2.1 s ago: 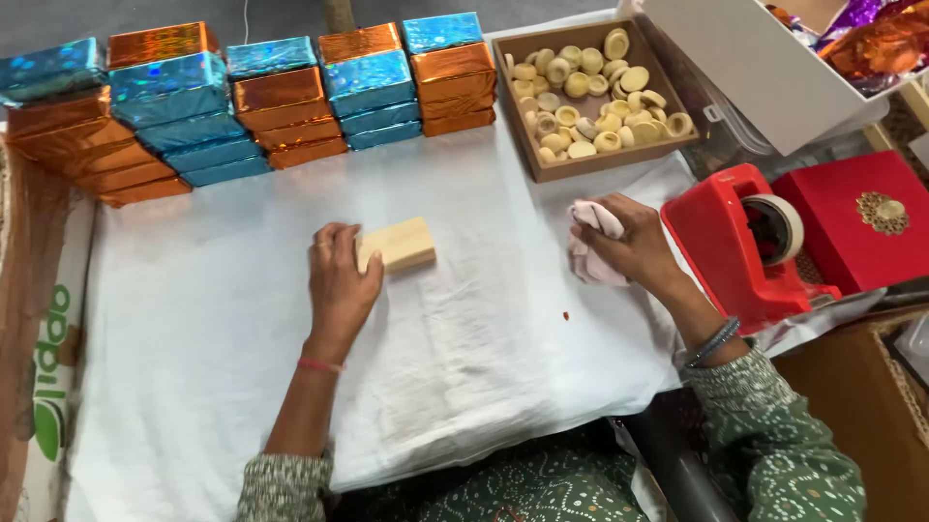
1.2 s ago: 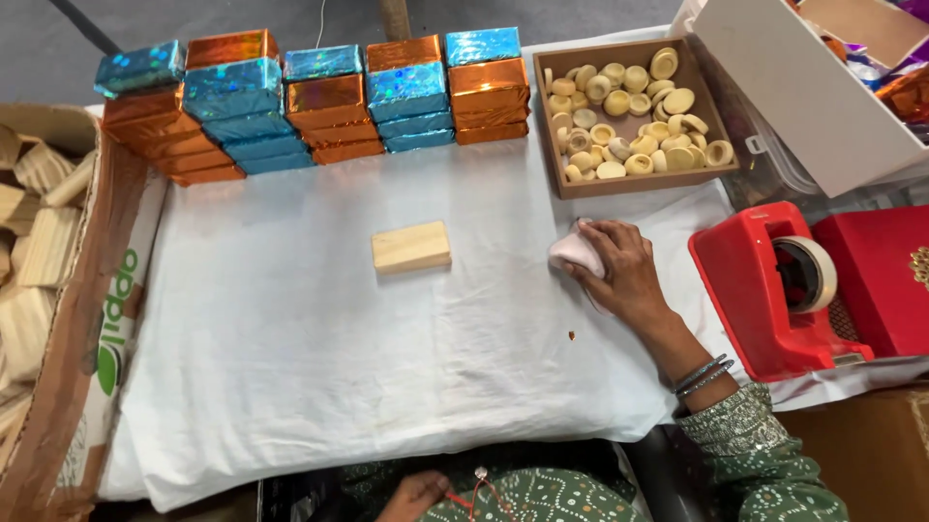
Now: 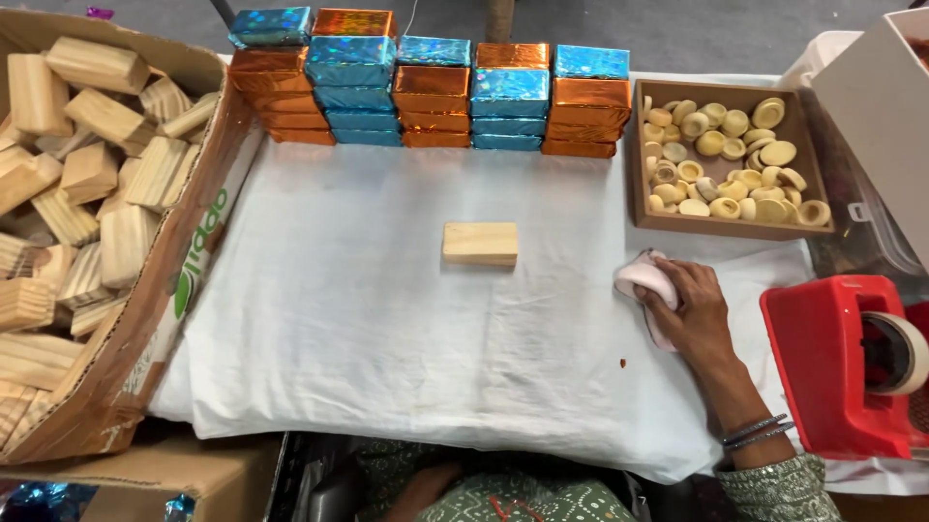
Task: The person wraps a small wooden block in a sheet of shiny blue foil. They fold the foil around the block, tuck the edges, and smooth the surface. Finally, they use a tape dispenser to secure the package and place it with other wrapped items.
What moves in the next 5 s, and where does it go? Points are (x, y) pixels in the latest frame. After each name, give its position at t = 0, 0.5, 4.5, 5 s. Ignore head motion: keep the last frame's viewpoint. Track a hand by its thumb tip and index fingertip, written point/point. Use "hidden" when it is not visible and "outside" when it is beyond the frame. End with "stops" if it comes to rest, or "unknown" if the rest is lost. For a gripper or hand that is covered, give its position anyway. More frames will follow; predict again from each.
pale pink cloth: (646, 286) (654, 283) hidden (569, 230)

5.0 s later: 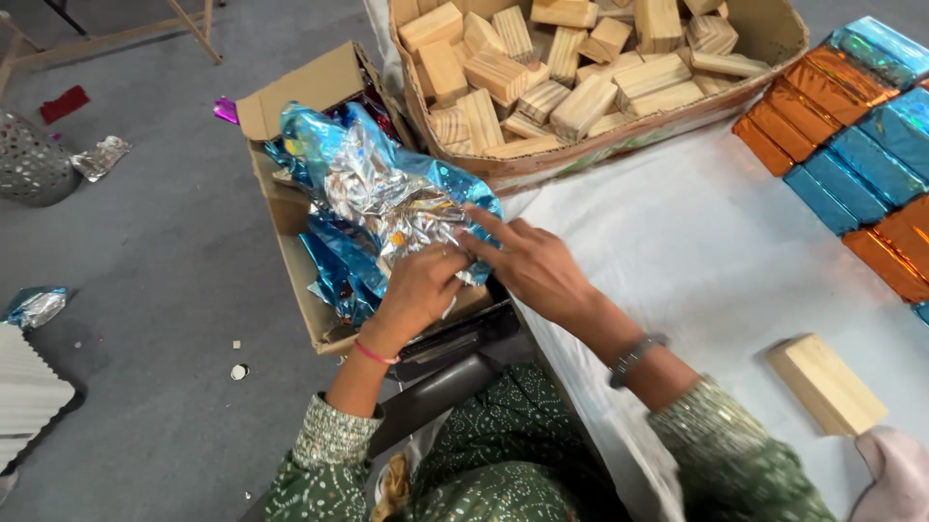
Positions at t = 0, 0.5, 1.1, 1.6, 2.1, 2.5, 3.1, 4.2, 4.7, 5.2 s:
pale pink cloth: (893, 476) (893, 476) (893, 476) (893, 476) (893, 476) (893, 476) outside outside stops
blue and silver foil sheet: (404, 210) (465, 210) (705, 276) (704, 381) (778, 444) (788, 444) (804, 432) (728, 480) (756, 465) (770, 484)
crumpled blue foil bunch: (331, 145) (341, 157) (317, 172) (317, 172) hidden hidden hidden hidden hidden hidden
left hand: (459, 277)/(464, 262) (433, 274)/(376, 219) (358, 269)/(349, 263) (313, 264)/(294, 247) (708, 388)/(745, 381) (704, 353)/(730, 359) (704, 349)/(715, 351) (796, 389)/(819, 395) (751, 415)/(778, 371) (735, 432)/(758, 379)
right hand: (500, 266)/(469, 234) (526, 250)/(508, 237) (742, 314)/(748, 343) (800, 463)/(791, 463) (869, 518)/(858, 494) outside outside (769, 436)/(907, 415) (858, 476)/(866, 468) (886, 506)/(889, 503)

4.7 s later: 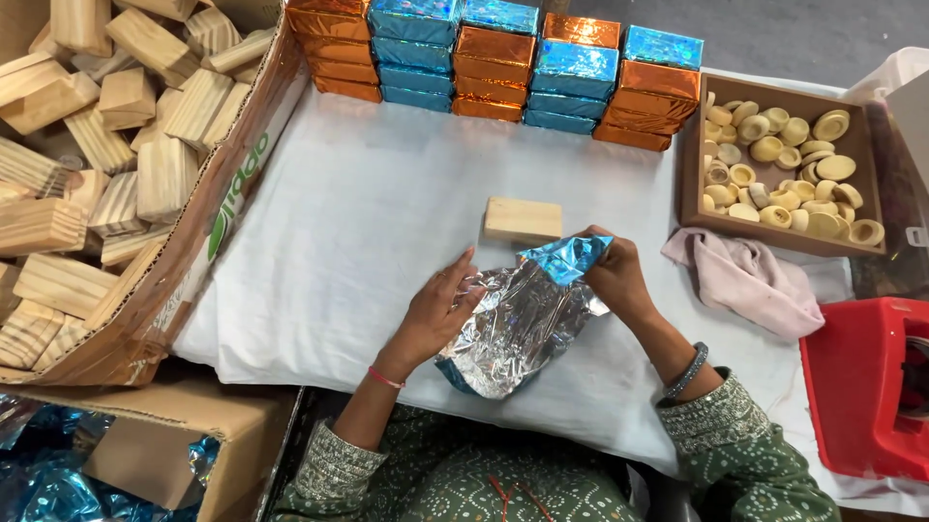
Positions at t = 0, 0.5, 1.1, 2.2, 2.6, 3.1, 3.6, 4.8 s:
small wooden block: (523, 220) (523, 220) (523, 220) (523, 220) (523, 220) (523, 220) (583, 208) (602, 210)
blue and silver foil sheet: (520, 316) (540, 314) (541, 317) (579, 309) (552, 307) (542, 323) (536, 304) (526, 288)
left hand: (484, 293)/(473, 245) (495, 307)/(473, 259) (497, 301)/(482, 265) (517, 304)/(496, 271) (440, 260)/(437, 256) (431, 253)/(431, 248) (433, 230)/(434, 226) (512, 324)/(514, 314)
right hand: (566, 258)/(563, 250) (592, 257)/(590, 254) (598, 259)/(598, 262) (660, 260)/(659, 270) (660, 279)/(658, 273) (574, 263)/(574, 200) (585, 235)/(593, 186) (544, 296)/(543, 282)

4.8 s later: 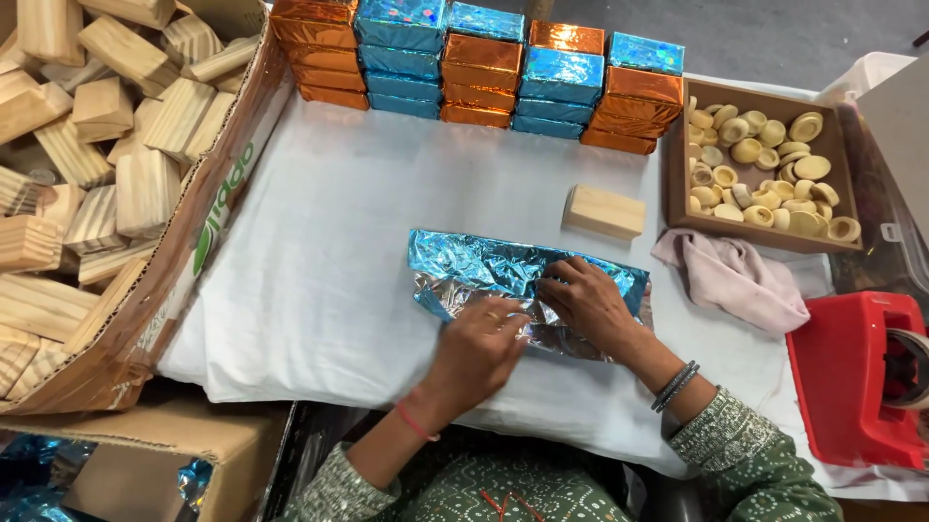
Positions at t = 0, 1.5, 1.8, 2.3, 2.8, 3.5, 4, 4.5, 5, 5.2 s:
blue and silver foil sheet: (525, 290) (525, 288) (525, 289) (537, 299) (534, 284) (520, 269) (498, 251) (490, 249) (489, 255) (485, 256)
left hand: (515, 327)/(516, 316) (527, 354)/(519, 319) (528, 353)/(513, 314) (531, 351)/(523, 302) (526, 316)/(525, 261) (474, 284)/(467, 254) (453, 232)/(424, 185) (449, 225)/(416, 183) (322, 212)/(327, 196) (362, 230)/(337, 215)
right hand: (542, 298)/(541, 284) (516, 301)/(527, 294) (525, 293)/(534, 290) (548, 270)/(559, 271) (552, 318)/(546, 307) (560, 219)/(545, 212) (548, 195)/(531, 178) (496, 258)/(491, 217) (488, 255)/(492, 210) (488, 256)/(491, 210)

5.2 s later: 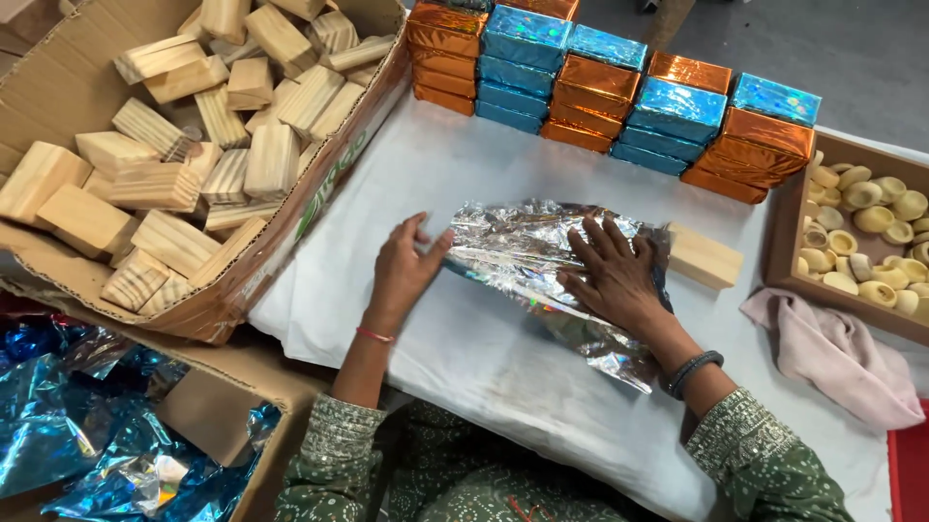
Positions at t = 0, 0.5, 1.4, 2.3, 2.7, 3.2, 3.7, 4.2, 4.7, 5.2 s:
small wooden block: (704, 257) (704, 257) (704, 257) (704, 257) (704, 257) (704, 257) (704, 257) (704, 257) (750, 231) (714, 237)
left hand: (448, 230)/(427, 211) (425, 273)/(422, 243) (498, 285)/(514, 268) (556, 256)/(570, 215) stops
right hand: (561, 278)/(573, 234) (563, 277)/(579, 239) (562, 275)/(577, 233) (562, 276)/(573, 229) (590, 262)/(598, 230) (681, 310)/(697, 292) (547, 369)/(550, 345) (552, 273)/(571, 227) (728, 264)/(749, 225) (707, 255)/(733, 236)

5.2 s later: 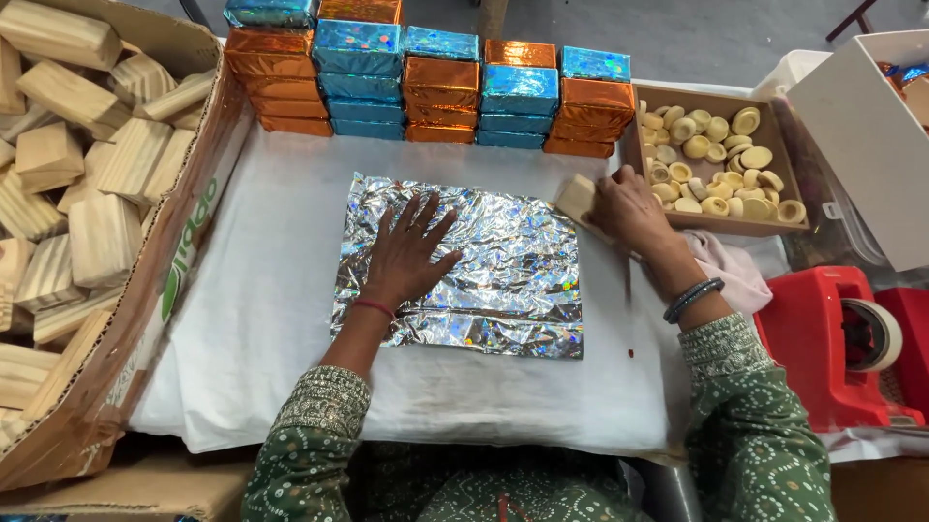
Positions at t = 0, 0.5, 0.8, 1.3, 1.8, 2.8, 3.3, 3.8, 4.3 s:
small wooden block: (584, 202) (507, 212) (459, 221) (460, 230) (465, 233) (475, 238) stops
left hand: (459, 256)/(452, 212) (457, 256)/(448, 212) (455, 258)/(443, 220) (457, 259)/(442, 212) (463, 261)/(425, 190) (364, 332)/(371, 305) (381, 351)/(378, 285) (356, 287)/(359, 276) (350, 264)/(331, 284)
right hand: (588, 215)/(604, 193) (517, 230)/(523, 195) (478, 237)/(473, 206) (471, 258)/(470, 202) (474, 263)/(471, 204) (559, 334)/(552, 317) (588, 327)/(562, 309) (564, 331)/(550, 311) (562, 287)/(569, 299)

